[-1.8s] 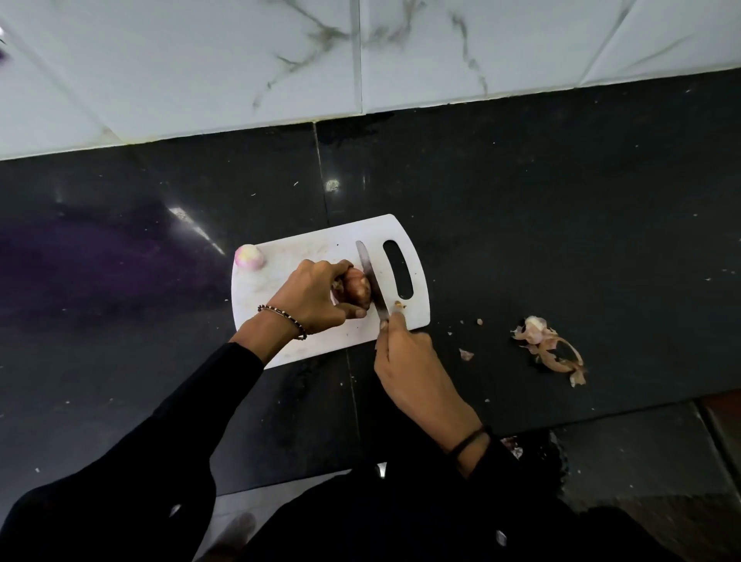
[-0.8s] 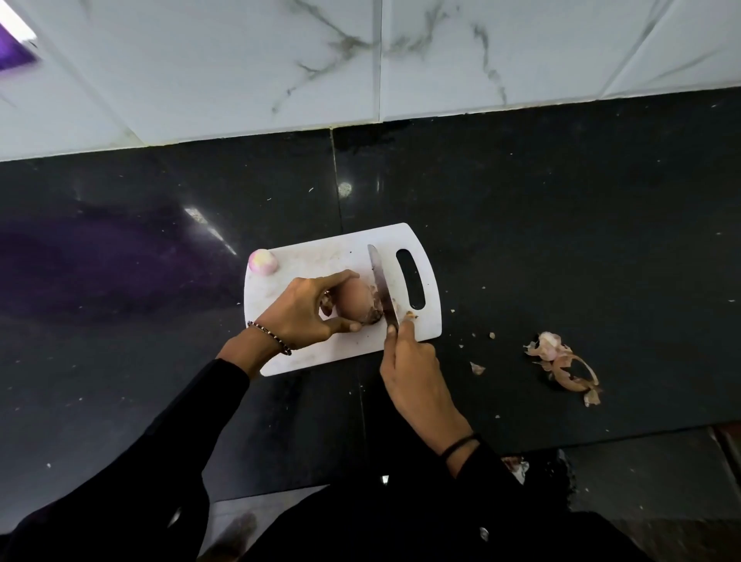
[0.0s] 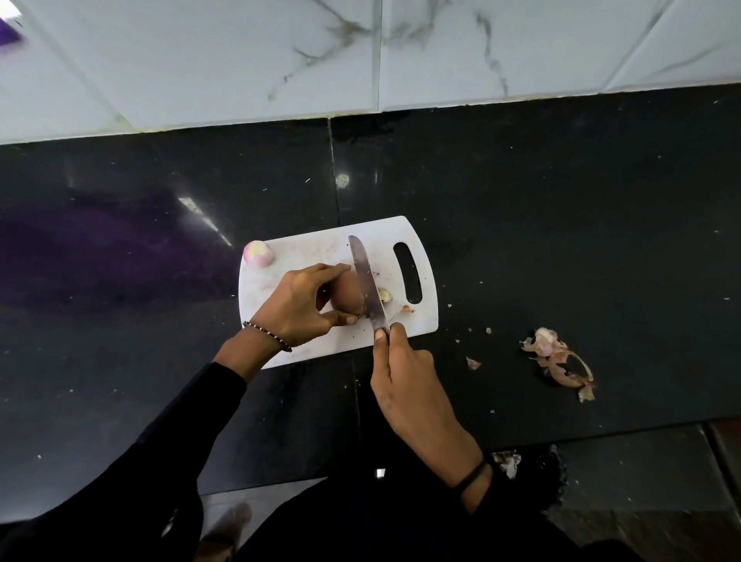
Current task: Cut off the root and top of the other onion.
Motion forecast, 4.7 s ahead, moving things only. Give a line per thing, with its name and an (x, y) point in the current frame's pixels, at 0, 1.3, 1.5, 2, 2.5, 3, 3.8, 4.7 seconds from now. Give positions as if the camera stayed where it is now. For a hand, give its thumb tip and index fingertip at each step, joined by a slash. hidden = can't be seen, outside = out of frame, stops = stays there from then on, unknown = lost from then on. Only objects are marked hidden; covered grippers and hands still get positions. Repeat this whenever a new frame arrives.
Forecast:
large red onion: (350, 293) (358, 294) (358, 292) (355, 294) (337, 299) (344, 300) (349, 305) (355, 308)
left hand: (355, 319)/(348, 266) (364, 311)/(357, 261) (364, 308)/(359, 259) (363, 315)/(355, 266) (342, 323)/(336, 270) (348, 322)/(340, 275) (346, 318)/(344, 283) (355, 328)/(349, 286)
right hand: (375, 330)/(371, 340) (373, 349)/(379, 341) (373, 338)/(379, 326) (375, 326)/(379, 324) (376, 330)/(377, 342) (359, 338)/(364, 334) (358, 327)/(366, 315) (371, 334)/(378, 311)

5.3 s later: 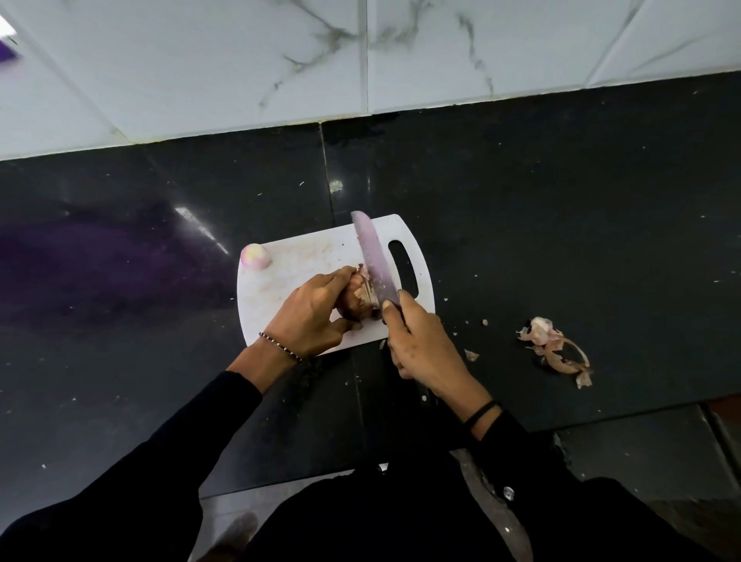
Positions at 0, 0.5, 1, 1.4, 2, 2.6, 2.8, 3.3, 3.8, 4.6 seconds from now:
kitchen knife with black handle: (386, 289) (394, 305) (380, 317) (372, 311) (368, 309) (380, 289) (382, 287) (380, 300) (388, 292) (381, 301)
large red onion: (355, 297) (353, 296) (346, 295) (341, 294) (338, 294) (354, 291) (355, 289) (356, 291) (347, 292) (345, 300)
left hand: (351, 325)/(352, 270) (357, 326)/(350, 271) (353, 322)/(343, 267) (348, 315)/(335, 263) (344, 312)/(338, 264) (365, 315)/(350, 263) (366, 313)/(353, 260) (367, 313)/(355, 262) (357, 319)/(347, 264) (357, 330)/(338, 280)
right hand: (382, 299)/(379, 295) (390, 318)/(383, 322) (383, 321)/(369, 339) (375, 311)/(362, 334) (371, 306)/(363, 330) (378, 306)/(375, 314) (380, 305)/(380, 310) (377, 317)/(382, 321) (389, 309)/(391, 317) (379, 319)/(384, 328)

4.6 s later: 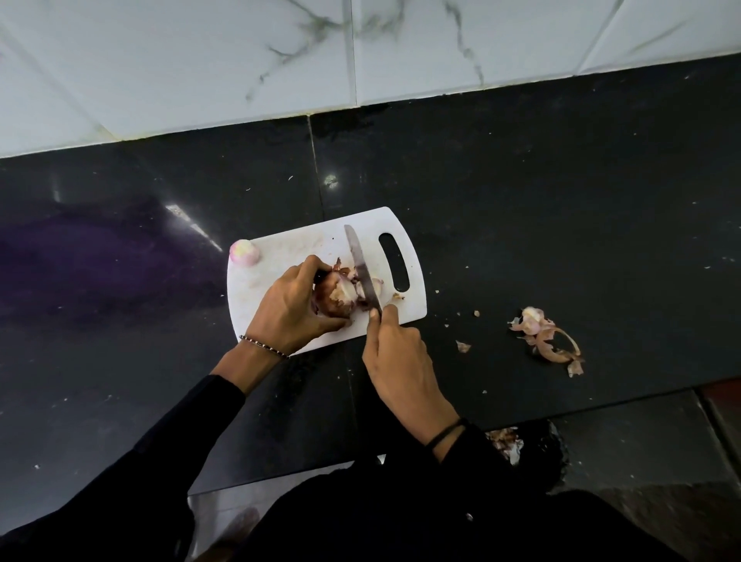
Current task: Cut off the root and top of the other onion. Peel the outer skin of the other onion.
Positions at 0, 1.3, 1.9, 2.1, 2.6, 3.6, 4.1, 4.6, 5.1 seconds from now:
kitchen knife with black handle: (370, 294) (370, 305) (389, 311) (425, 323) (410, 327) (396, 289) (376, 279) stops
large red onion: (335, 294) (318, 304) (332, 306) (351, 308) (369, 318) (353, 309) (364, 304) (426, 310) (456, 327)
round onion end slice: (370, 281) (370, 281) (400, 308) (440, 322) (478, 335) stops
ragged onion end piece: (353, 276) (353, 276) (400, 293) (442, 303) (478, 310) (478, 310) (478, 310) hidden hidden
left hand: (347, 324)/(328, 274) (335, 329)/(315, 279) (348, 333)/(327, 282) (365, 337)/(344, 283) (380, 347)/(365, 292) (370, 337)/(351, 285) (380, 332)/(361, 278) (431, 344)/(422, 277) (459, 358)/(456, 294)
right hand: (369, 313)/(374, 322) (369, 323)/(374, 331) (381, 328)/(391, 338) (415, 336)/(420, 352) (407, 340)/(416, 351) (399, 295)/(410, 310) (392, 270)/(394, 282) (445, 283)/(442, 282) (490, 290)/(480, 295)

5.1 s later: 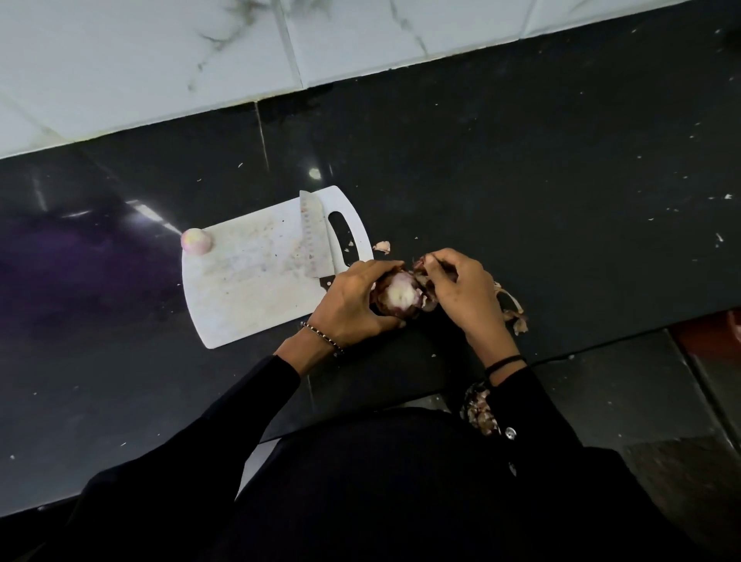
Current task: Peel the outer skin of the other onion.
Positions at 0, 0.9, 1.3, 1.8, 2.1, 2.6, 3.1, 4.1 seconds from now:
large red onion: (399, 294) (399, 277) (397, 282) (396, 283) (398, 286) (402, 281) (384, 269) (395, 266)
left hand: (404, 324)/(398, 263) (409, 299)/(394, 249) (412, 309)/(391, 254) (414, 311)/(392, 255) (411, 310)/(389, 261) (401, 304)/(395, 272) (372, 269)/(396, 263) (385, 266)/(409, 262)
right hand: (430, 256)/(423, 263) (416, 260)/(418, 259) (420, 260)/(423, 263) (417, 260)/(421, 269) (421, 263)/(425, 270) (433, 261)/(440, 271) (422, 261)/(421, 267) (393, 282)/(409, 265)

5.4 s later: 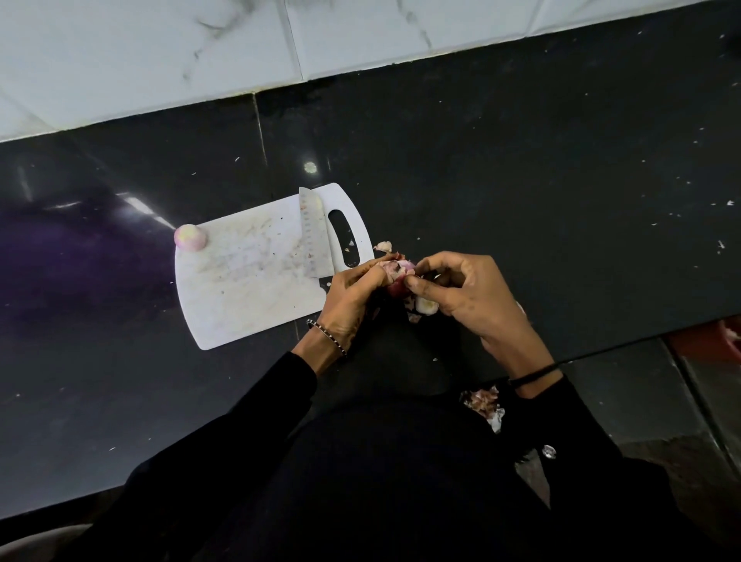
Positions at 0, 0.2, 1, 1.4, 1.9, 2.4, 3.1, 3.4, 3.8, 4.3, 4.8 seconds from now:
large red onion: (398, 277) (402, 278) (396, 273) (391, 269) (399, 269) (399, 272) (406, 269) (402, 266) (403, 269) (408, 274) (397, 261)
left hand: (396, 272)/(407, 265) (404, 277)/(413, 268) (393, 269)/(404, 263) (383, 262)/(404, 265) (387, 261)/(410, 271) (389, 265)/(402, 255) (404, 255)/(415, 263) (396, 250)/(417, 255) (399, 252)/(420, 258) (409, 246)/(425, 267) (388, 240)/(416, 266)
right hand: (408, 282)/(410, 275) (411, 282)/(411, 279) (407, 275)/(408, 268) (402, 265)/(405, 264) (416, 304)/(419, 298) (432, 274)/(432, 262) (400, 283)/(421, 264) (394, 277)/(414, 264) (417, 265)/(418, 262) (424, 262)/(427, 267) (423, 277)/(423, 278)

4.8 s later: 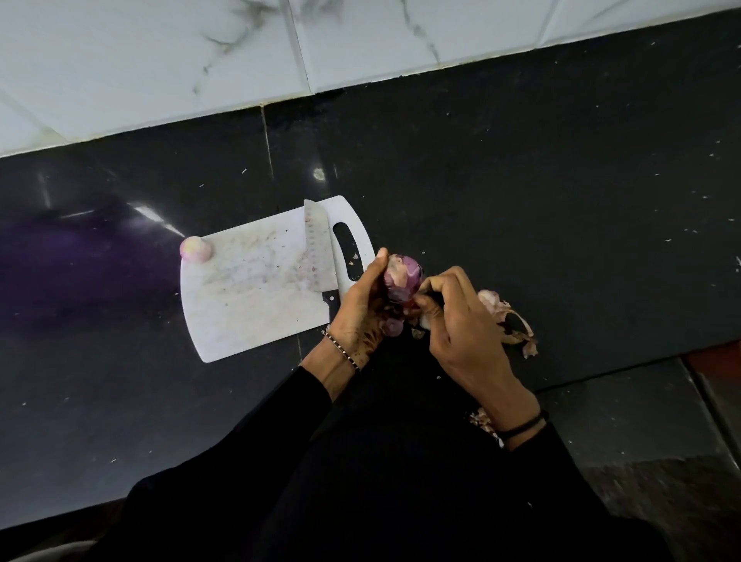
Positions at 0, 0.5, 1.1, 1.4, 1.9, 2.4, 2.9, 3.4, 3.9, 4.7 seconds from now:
left hand: (392, 256)/(419, 282) (390, 255)/(426, 279) (401, 259)/(429, 282) (409, 263)/(422, 286) (412, 258)/(416, 285) (398, 251)/(420, 279) (407, 254)/(413, 282) (387, 250)/(410, 272) (401, 253)/(423, 274) (405, 260)/(430, 286)
right hand: (427, 294)/(426, 295) (453, 287)/(453, 279) (402, 310)/(422, 280) (397, 315)/(423, 286) (385, 311)/(419, 293) (395, 297)/(424, 267) (418, 282)/(421, 283) (420, 296)/(428, 294) (405, 288)/(422, 262) (400, 289)/(418, 287)

